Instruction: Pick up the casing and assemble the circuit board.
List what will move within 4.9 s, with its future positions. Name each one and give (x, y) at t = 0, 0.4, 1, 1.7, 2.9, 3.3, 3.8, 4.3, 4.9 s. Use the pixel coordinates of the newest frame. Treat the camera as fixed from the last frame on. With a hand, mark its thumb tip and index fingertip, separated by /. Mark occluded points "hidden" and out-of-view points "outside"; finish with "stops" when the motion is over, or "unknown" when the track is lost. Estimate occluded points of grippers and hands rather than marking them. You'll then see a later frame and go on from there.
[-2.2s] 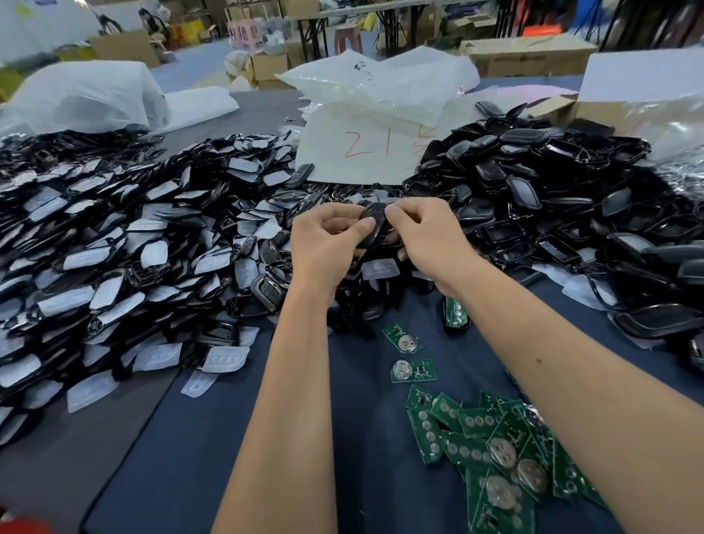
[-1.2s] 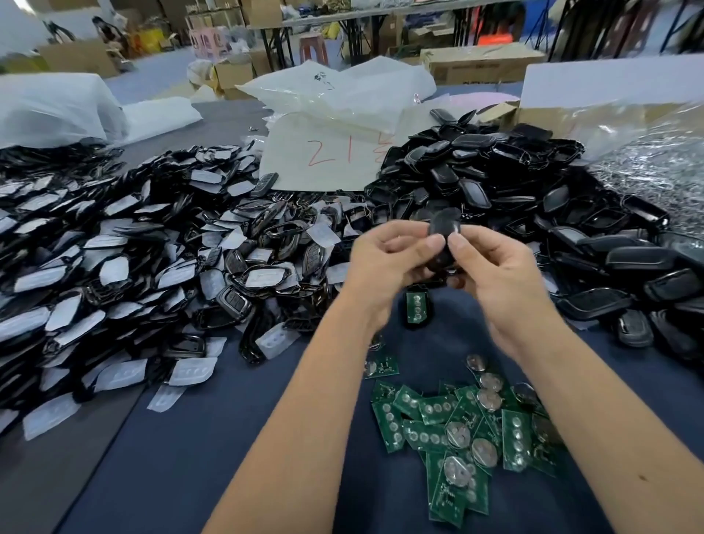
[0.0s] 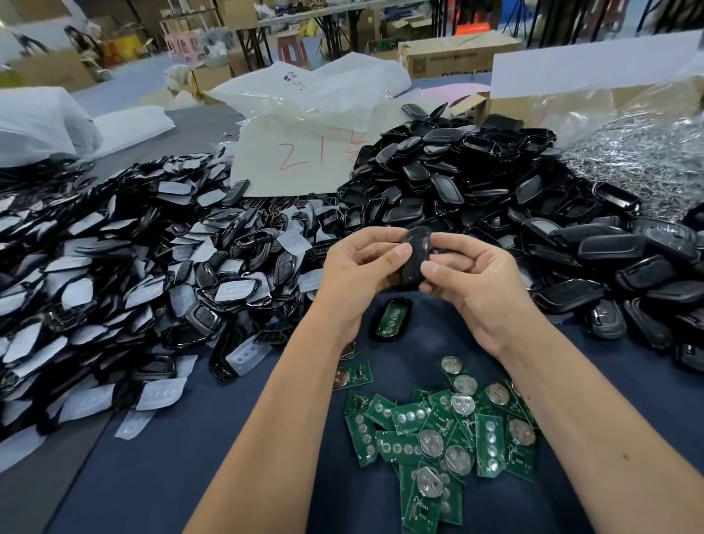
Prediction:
black key fob front casing with button pad: (415, 255) (416, 263) (425, 264) (418, 260) (425, 247) (451, 241) (443, 253) (430, 262) (426, 269)
black casing with fitted green circuit board: (391, 318) (391, 318) (391, 318) (391, 318) (391, 318) (392, 325) (394, 267) stops
left hand: (406, 253)/(409, 241) (414, 254)/(415, 246) (419, 260)/(423, 257) (408, 255)/(413, 260) (408, 239)/(398, 269) (403, 310)/(380, 314) (397, 266)/(389, 267) (397, 274)/(393, 264) (393, 273)/(392, 263)
right hand: (423, 267)/(427, 241) (429, 265)/(427, 236) (436, 263)/(425, 237) (430, 267)/(428, 244) (420, 267)/(438, 223) (452, 251)/(449, 218) (451, 255)/(440, 234) (436, 265)/(430, 231) (430, 273)/(428, 241)

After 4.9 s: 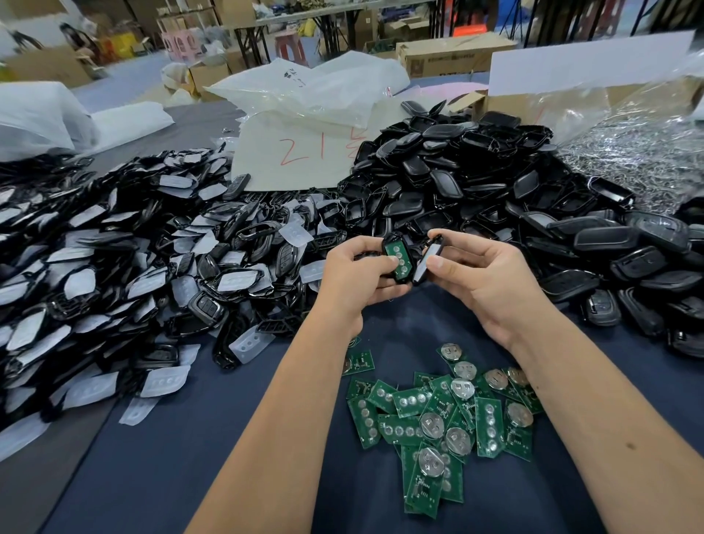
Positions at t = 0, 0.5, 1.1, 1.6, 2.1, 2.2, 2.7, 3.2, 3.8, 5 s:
black casing with fitted green circuit board: (398, 259) (414, 253) (422, 261) (421, 264) (430, 266) (428, 264) (422, 264) (419, 270) (423, 272) (421, 253)
left hand: (394, 265)/(393, 255) (410, 257)/(408, 257) (432, 280)/(431, 244) (414, 277)/(429, 264) (418, 269)/(424, 261) (417, 270)/(422, 258) (409, 274)/(413, 258) (410, 280)/(412, 254) (411, 283)/(402, 250) (425, 254)/(429, 230)
right hand: (431, 263)/(429, 233) (424, 265)/(433, 233) (424, 260)/(442, 226) (434, 251)/(425, 230) (442, 249)/(436, 241) (443, 251)/(437, 241) (438, 253)/(428, 241) (421, 278)/(422, 263) (413, 283)/(423, 269) (438, 238)/(442, 276)

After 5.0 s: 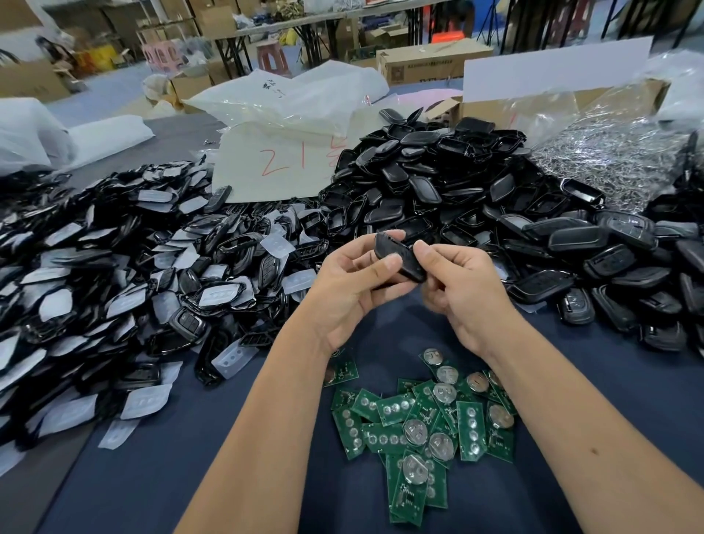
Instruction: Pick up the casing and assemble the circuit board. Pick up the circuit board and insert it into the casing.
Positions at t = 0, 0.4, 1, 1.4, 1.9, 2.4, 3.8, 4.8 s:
black key fob front casing with button pad: (399, 257) (402, 255) (404, 254) (406, 258) (422, 255) (567, 235) (688, 382) (688, 382)
black casing with fitted green circuit board: (398, 260) (401, 259) (403, 257) (405, 262) (421, 257) (567, 237) (688, 385) (688, 385)
left hand: (403, 261)/(406, 237) (396, 254)/(400, 233) (392, 255)/(396, 241) (392, 261)/(380, 246) (405, 256)/(398, 245) (543, 223)/(542, 219) (486, 222)/(495, 234) (363, 223)/(357, 235)
right hand: (416, 245)/(422, 281) (415, 242)/(409, 261) (421, 240)/(421, 266) (426, 234)/(411, 253) (429, 242)/(420, 254) (570, 215)/(556, 228) (521, 214)/(532, 201) (338, 379)/(341, 347)

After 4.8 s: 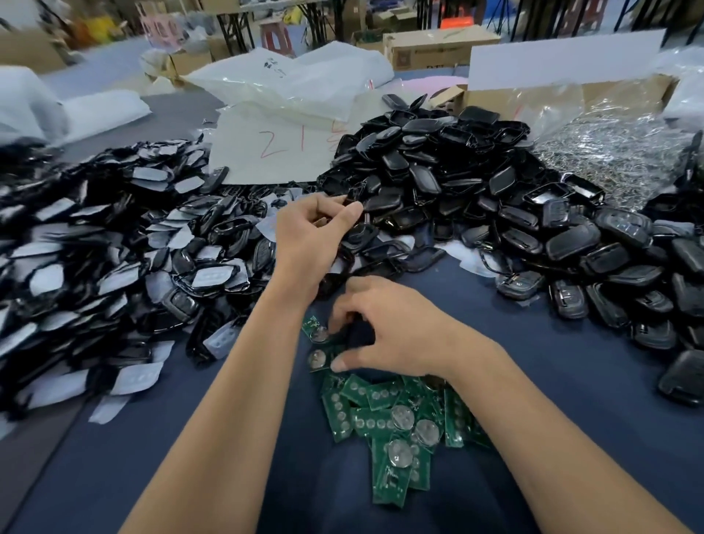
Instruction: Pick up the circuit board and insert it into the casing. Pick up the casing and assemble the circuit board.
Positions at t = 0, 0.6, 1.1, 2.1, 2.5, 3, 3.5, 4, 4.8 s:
black key fob back casing: (343, 209) (344, 257) (391, 274) (384, 266) (389, 269) (390, 294) (384, 297) hidden hidden
green circuit board: (326, 358) (416, 259) (419, 238) (390, 259) (393, 266) (389, 293) (385, 297) hidden hidden
left hand: (359, 209)/(352, 221) (348, 225)/(355, 231) (380, 261)/(384, 266) (370, 260)/(377, 263) (382, 270)/(377, 265) (377, 280)/(382, 274) (374, 261)/(375, 260) (265, 235)/(254, 238) (232, 233)/(237, 238)
right hand: (328, 364)/(332, 333) (405, 233)/(419, 260) (428, 236)/(429, 226) (397, 253)/(402, 252) (396, 261)/(410, 264) (385, 286)/(391, 274) (385, 293)/(403, 267) (308, 256)/(311, 254) (318, 240)/(316, 246)

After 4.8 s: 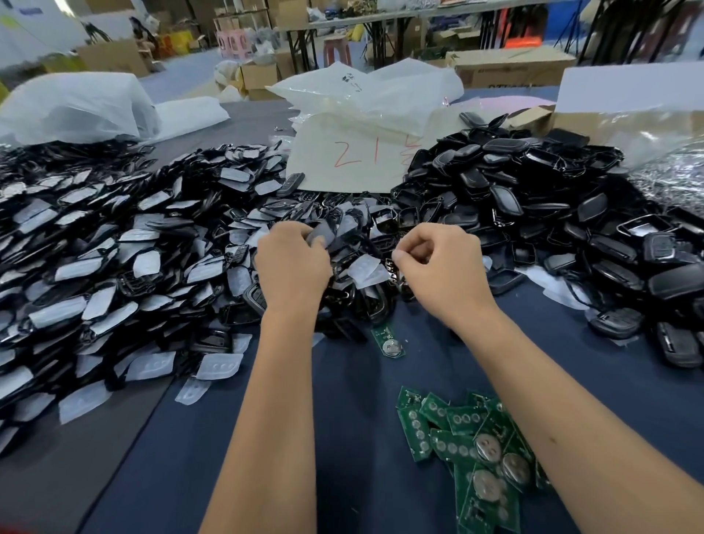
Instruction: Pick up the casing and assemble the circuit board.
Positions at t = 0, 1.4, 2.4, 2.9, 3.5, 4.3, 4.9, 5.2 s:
black casing with grey button pad: (318, 236) (491, 274) (494, 277) (494, 276) (494, 276) (495, 283) (490, 294) (489, 290)
left hand: (316, 237)/(318, 242) (472, 255)/(482, 265) (494, 286)/(494, 267) (497, 290)/(498, 266) (492, 284)/(496, 268) (486, 277)/(493, 271) (476, 297)/(485, 282) (475, 293)/(489, 283)
right hand: (401, 253)/(399, 258) (499, 277)/(495, 259) (506, 267)/(509, 263) (508, 268)/(513, 268) (513, 269)/(515, 278) (505, 274)/(505, 269) (498, 301)/(494, 283) (500, 291)/(498, 285)

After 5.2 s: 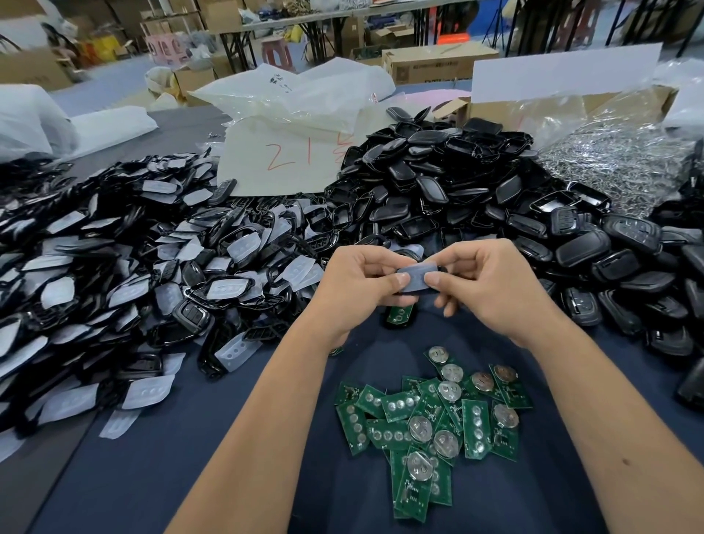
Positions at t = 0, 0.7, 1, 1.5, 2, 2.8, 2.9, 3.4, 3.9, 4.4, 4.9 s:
black casing with grey button pad: (417, 276) (417, 274) (414, 274) (416, 275) (342, 238) hidden hidden hidden hidden hidden hidden
black key fob front casing: hidden hidden hidden hidden hidden hidden hidden (180, 266) (397, 265) (419, 243) (420, 246)
left hand: (405, 281)/(416, 270) (406, 279)/(411, 267) (404, 279)/(408, 265) (407, 283)/(412, 264) (336, 244)/(331, 228) (45, 281)/(40, 267) (35, 291)/(26, 278) (102, 258)/(101, 244) (388, 254)/(390, 256) (405, 263)/(403, 260) (412, 259)/(412, 262)
right hand: (428, 276)/(423, 272) (429, 266)/(423, 268) (425, 271)/(420, 266) (421, 265)/(421, 268) (347, 226)/(355, 233) (146, 290)/(120, 278) (131, 298)/(116, 295) (192, 259)/(179, 265) (397, 254)/(413, 233) (431, 247)/(428, 236) (434, 245)/(428, 234)

